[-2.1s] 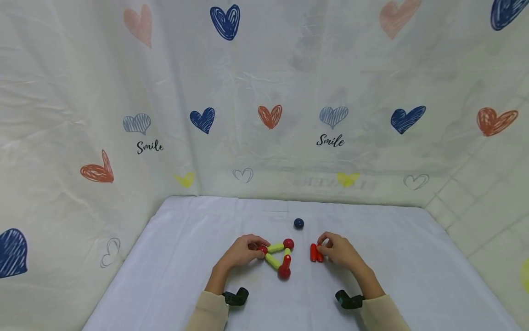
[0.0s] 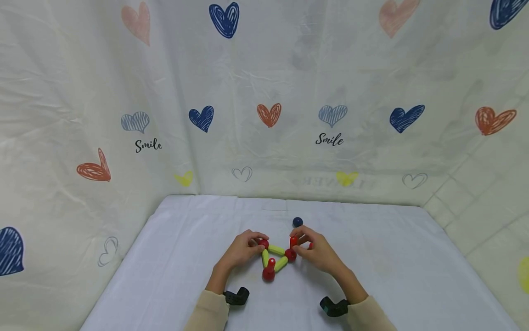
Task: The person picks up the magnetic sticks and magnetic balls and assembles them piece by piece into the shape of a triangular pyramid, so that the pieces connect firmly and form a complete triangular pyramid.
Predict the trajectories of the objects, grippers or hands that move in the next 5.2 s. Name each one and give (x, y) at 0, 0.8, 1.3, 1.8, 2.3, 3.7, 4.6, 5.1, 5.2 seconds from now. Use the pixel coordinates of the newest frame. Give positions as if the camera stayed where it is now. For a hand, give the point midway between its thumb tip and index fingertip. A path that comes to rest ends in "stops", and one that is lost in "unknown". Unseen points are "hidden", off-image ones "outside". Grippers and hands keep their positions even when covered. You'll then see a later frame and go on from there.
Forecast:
red magnetic stick: (293, 244) (291, 247) (290, 248) (291, 248) (290, 247) (286, 261) (282, 260) stops
red magnetic stick: (312, 246) (312, 246) (312, 246) (312, 246) (313, 252) (305, 237) (291, 230) stops
right hand: (299, 243) (295, 249) (294, 250) (312, 241) (316, 249) (311, 235) (297, 231) (293, 233) (294, 234)

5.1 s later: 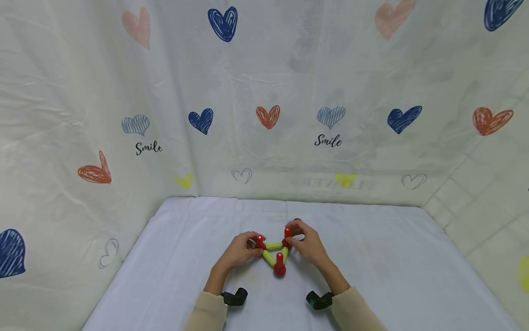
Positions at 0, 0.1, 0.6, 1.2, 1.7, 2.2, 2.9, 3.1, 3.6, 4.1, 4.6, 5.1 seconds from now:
red magnetic stick: (279, 260) (279, 259) (273, 259) (273, 259) (273, 259) (274, 260) (282, 250) (286, 247) (285, 243) stops
red magnetic stick: (288, 234) (287, 234) (287, 236) (283, 240) (282, 241) (281, 237) (279, 232) (278, 230) (274, 230) stops
right hand: (293, 234) (293, 235) (293, 237) (290, 243) (289, 244) unknown

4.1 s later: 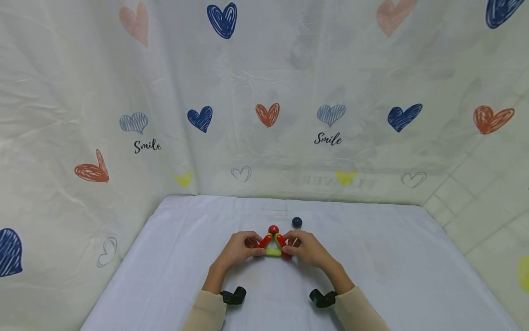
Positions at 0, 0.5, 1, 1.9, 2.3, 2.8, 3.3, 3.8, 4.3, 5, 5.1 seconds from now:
dark blue magnetic ball: (297, 222) (297, 222) (297, 222) (297, 222) (297, 222) (297, 223) (295, 220) (282, 227) stops
right hand: (288, 247) (289, 247) (292, 248) (309, 224) (304, 222) (303, 223) (301, 220) (288, 227) stops

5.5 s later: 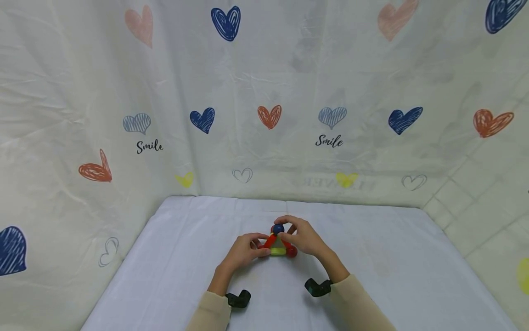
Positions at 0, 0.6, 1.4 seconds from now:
right hand: (284, 230) (283, 231) (298, 252)

